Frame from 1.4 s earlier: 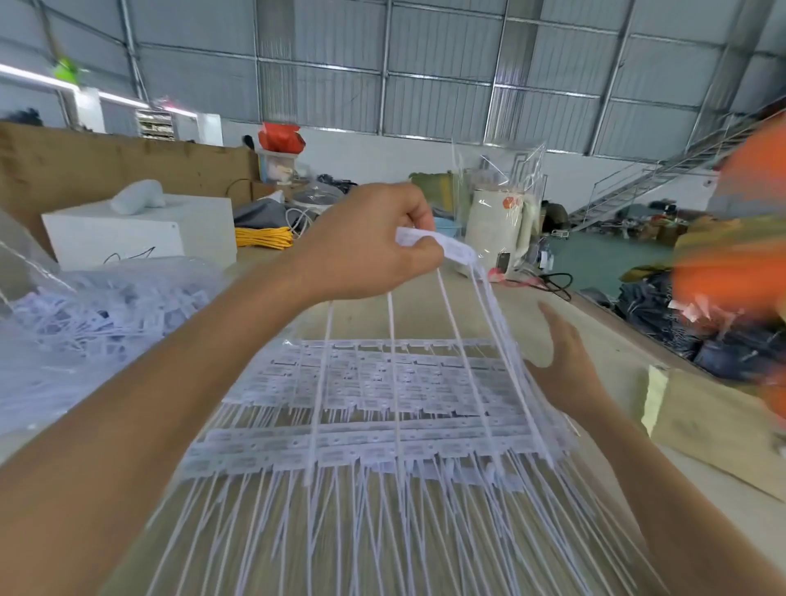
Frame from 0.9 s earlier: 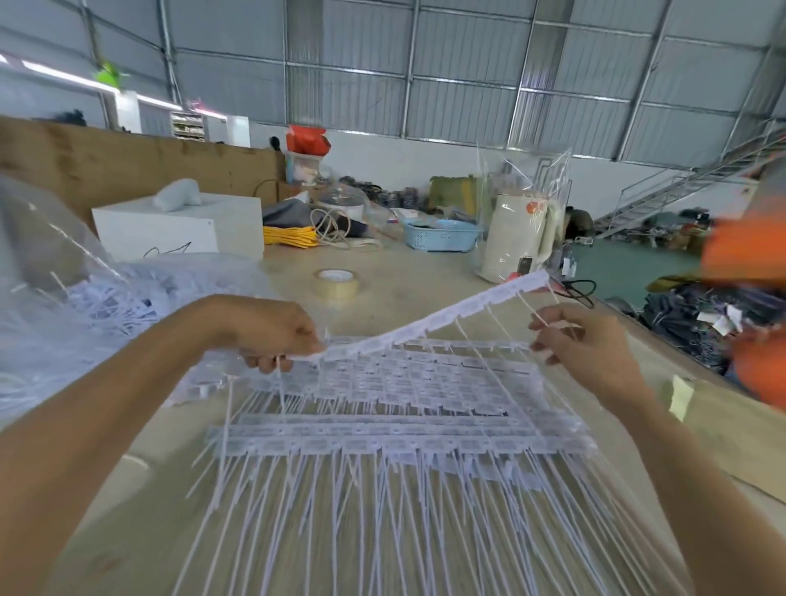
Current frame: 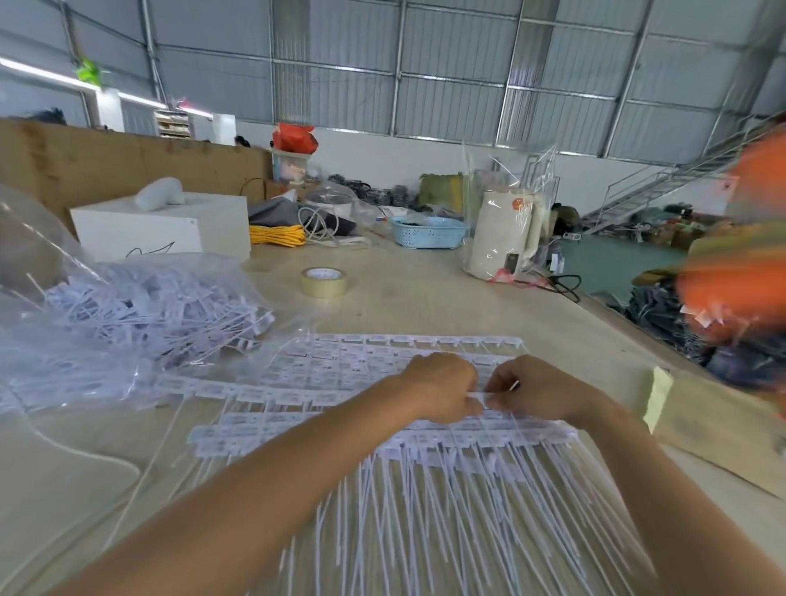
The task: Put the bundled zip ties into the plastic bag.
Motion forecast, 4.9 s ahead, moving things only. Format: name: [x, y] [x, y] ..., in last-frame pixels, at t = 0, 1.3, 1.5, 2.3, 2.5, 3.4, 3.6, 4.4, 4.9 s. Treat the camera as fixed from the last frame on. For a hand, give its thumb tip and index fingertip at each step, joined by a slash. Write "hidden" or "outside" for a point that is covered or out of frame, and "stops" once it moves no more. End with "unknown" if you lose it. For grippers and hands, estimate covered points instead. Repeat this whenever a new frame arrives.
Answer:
strip of white zip ties: [322, 398] [379, 389] [380, 386] [395, 378] [415, 369] [408, 371] [423, 372] [431, 368] [402, 364]
left hand: [484, 400]/[461, 392] [458, 352]/[449, 365] [457, 355]/[458, 366] [443, 358]/[432, 381] [443, 349]/[439, 365] [427, 378]/[444, 370] [439, 385]/[448, 364] [439, 358]/[425, 382] [437, 357]/[439, 369]
right hand: [488, 401]/[489, 404] [501, 332]/[499, 341] [505, 322]/[503, 325] [449, 362]/[445, 361] [454, 351]/[455, 355] [502, 332]/[499, 332] [459, 342]/[459, 351] [447, 364]/[449, 369] [548, 311]/[554, 315]

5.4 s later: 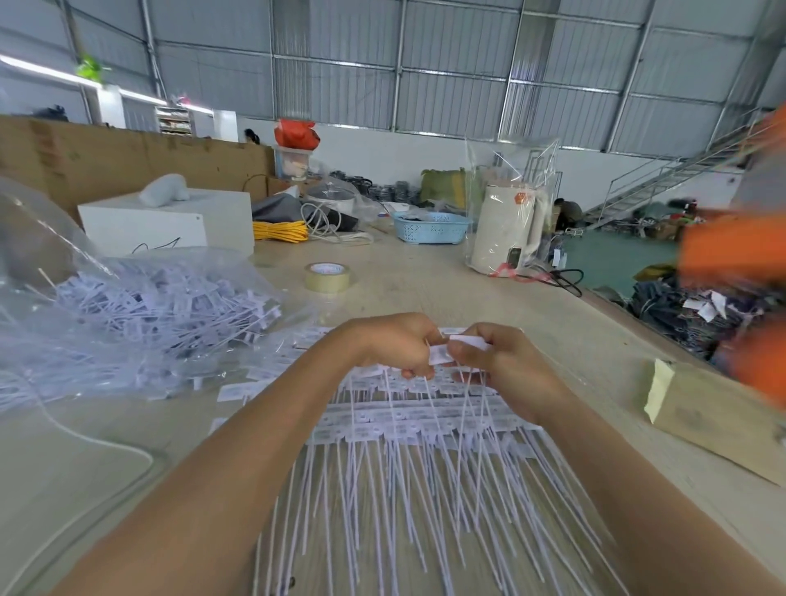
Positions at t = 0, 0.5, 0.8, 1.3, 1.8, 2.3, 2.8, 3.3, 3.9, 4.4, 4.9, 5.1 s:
strip of white zip ties: [438, 355] [433, 353] [400, 369] [430, 338] [431, 342] [436, 359] [437, 353] [454, 340] [526, 349] [470, 332] [183, 339] [140, 311]
left hand: [428, 372]/[435, 363] [425, 356]/[406, 370] [399, 367]/[377, 374] [428, 333]/[417, 350] [430, 334]/[411, 339] [425, 374]/[437, 353] [430, 355]/[426, 360] [437, 344]/[437, 346] [444, 386]/[444, 387] [485, 310]/[482, 339] [172, 327]/[185, 356] [106, 315]/[119, 340]
right hand: [446, 345]/[451, 355] [440, 348]/[436, 342] [409, 370]/[406, 369] [437, 334]/[444, 341] [482, 317]/[490, 326] [441, 345]/[446, 352] [429, 358]/[436, 350] [441, 342]/[450, 337] [521, 305]/[523, 305] [473, 261]/[476, 264] [220, 272]/[230, 260] [254, 312]/[241, 297]

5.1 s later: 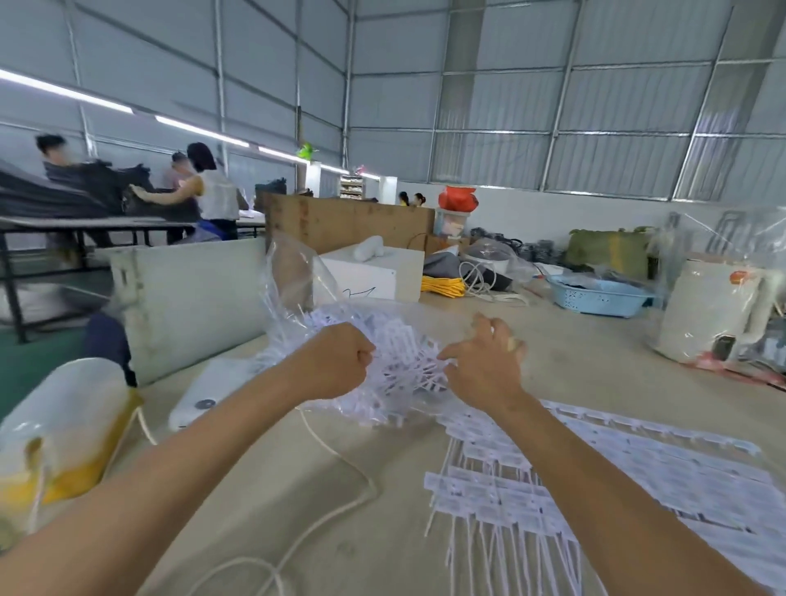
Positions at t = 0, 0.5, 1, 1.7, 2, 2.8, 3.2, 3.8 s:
strip of white zip ties: [381, 354] [420, 344] hidden hidden hidden hidden hidden hidden
strip of white zip ties: hidden hidden hidden [601, 481] [613, 480] [631, 475] [635, 465] [630, 460]
clear plastic bag of zip ties: [356, 348] [357, 338] [348, 349] [371, 354] stops
left hand: [358, 353]/[364, 375] [396, 354]/[398, 352] [422, 377]/[418, 343] [584, 467]/[572, 465] [594, 470]/[577, 458] [682, 458]/[652, 451] [662, 450]/[660, 469] [652, 445]/[674, 472]
right hand: [451, 368]/[439, 351] [477, 347]/[480, 281] [488, 368]/[475, 310] [721, 488]/[721, 469] [695, 493]/[703, 480] [664, 447]/[680, 470] [671, 452]/[670, 465] outside

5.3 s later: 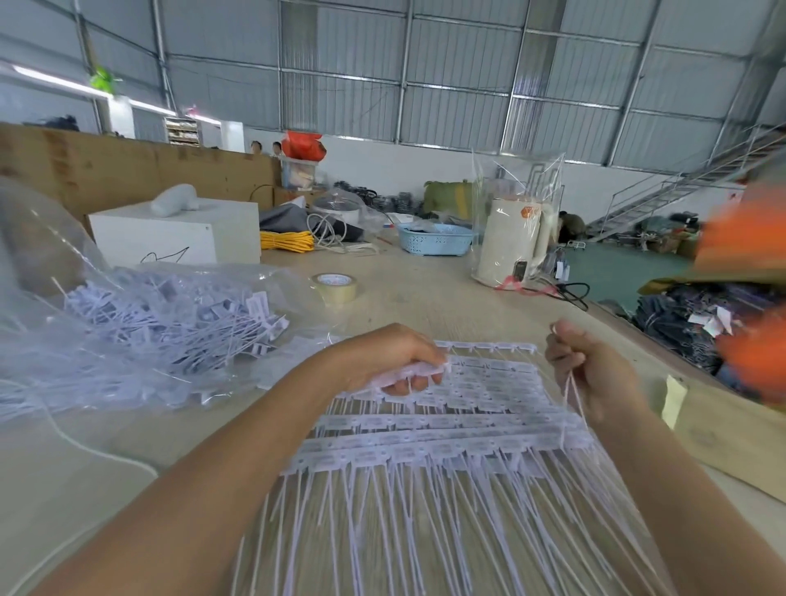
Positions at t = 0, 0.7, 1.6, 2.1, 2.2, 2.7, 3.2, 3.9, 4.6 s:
strip of white zip ties: [405, 375] [444, 375] [451, 365] [449, 390] [455, 392] [456, 365] [460, 359] [474, 381] [494, 367]
left hand: [441, 359]/[438, 378] [454, 375]/[439, 393] [445, 365]/[434, 371] [418, 377]/[442, 397] [427, 373]/[445, 381] [445, 334]/[438, 354] [449, 348]/[440, 352] [454, 336]/[447, 367] [500, 377]/[501, 395]
right hand: [554, 332]/[554, 328] [461, 360]/[460, 356] [467, 355]/[469, 364] [473, 355]/[462, 360] [441, 374]/[439, 385] [457, 359]/[451, 352] [457, 353]/[465, 357] [476, 346]/[463, 353] [498, 318]/[502, 319]

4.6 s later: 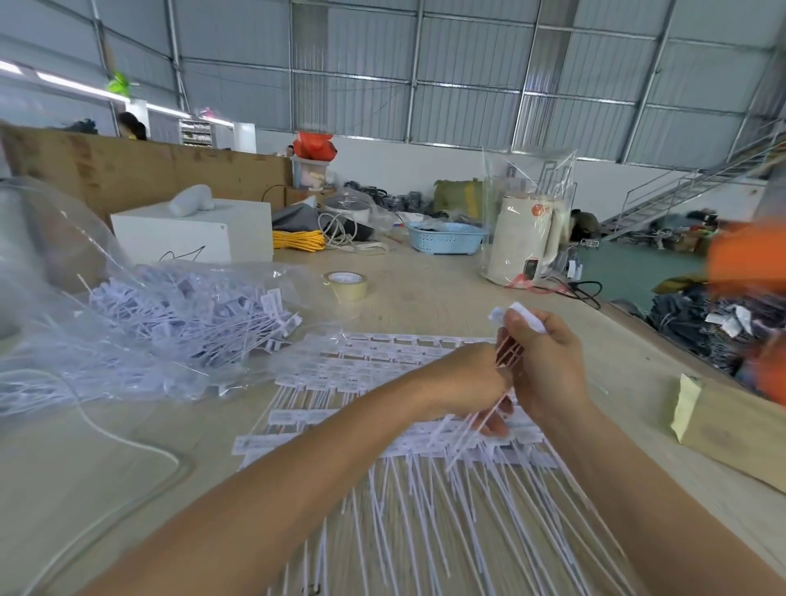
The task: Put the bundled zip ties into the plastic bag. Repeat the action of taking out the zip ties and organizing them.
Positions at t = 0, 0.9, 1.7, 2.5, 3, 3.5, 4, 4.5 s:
strip of white zip ties: [504, 362] [227, 323] hidden hidden hidden hidden hidden hidden
strip of white zip ties: hidden hidden hidden [413, 443] [457, 365] [383, 405] [350, 405] [347, 410]
left hand: [510, 373]/[511, 390] [190, 335]/[197, 349] [293, 340]/[292, 345] [486, 452]/[469, 429] [470, 365]/[464, 360] [460, 356]/[451, 361] [503, 369]/[477, 396] [500, 370]/[495, 385]
right hand: [508, 314]/[512, 315] [303, 317]/[305, 269] [318, 294]/[309, 252] [561, 403]/[544, 395] [593, 365]/[595, 366] [510, 393]/[512, 395] [507, 386]/[504, 383] [513, 378]/[507, 379]

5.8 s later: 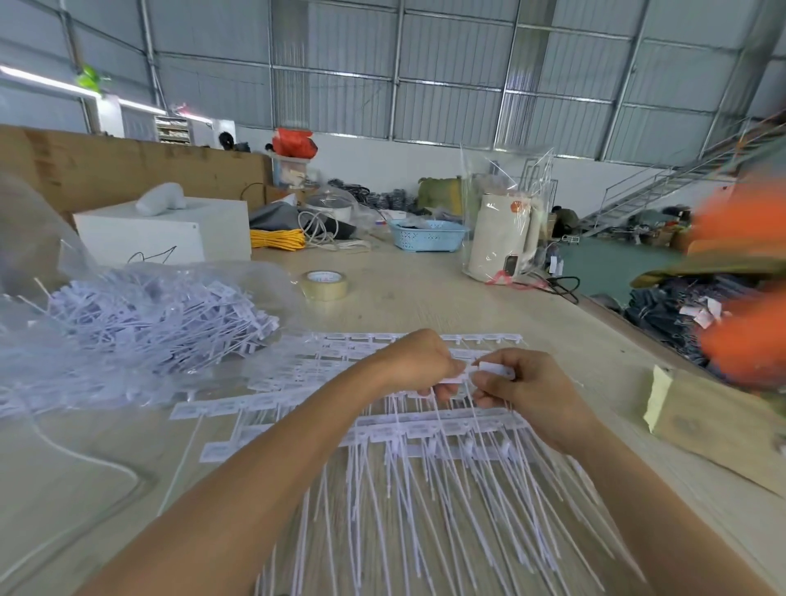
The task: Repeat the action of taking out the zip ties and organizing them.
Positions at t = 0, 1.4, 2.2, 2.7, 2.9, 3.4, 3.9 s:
strip of white zip ties: [375, 391] [394, 390] [418, 378] [409, 388] [412, 395] [415, 387] [433, 386]
left hand: [465, 362]/[455, 386] [460, 378]/[445, 381] [451, 365]/[441, 377] [420, 376]/[429, 391] [422, 376]/[442, 376] [445, 371]/[418, 378] [421, 380]/[411, 384]
right hand: [474, 374]/[474, 374] [467, 370]/[465, 358] [463, 367]/[467, 370] [486, 349]/[486, 354] [455, 375]/[451, 383] [458, 366]/[461, 362] [441, 388]/[446, 386]

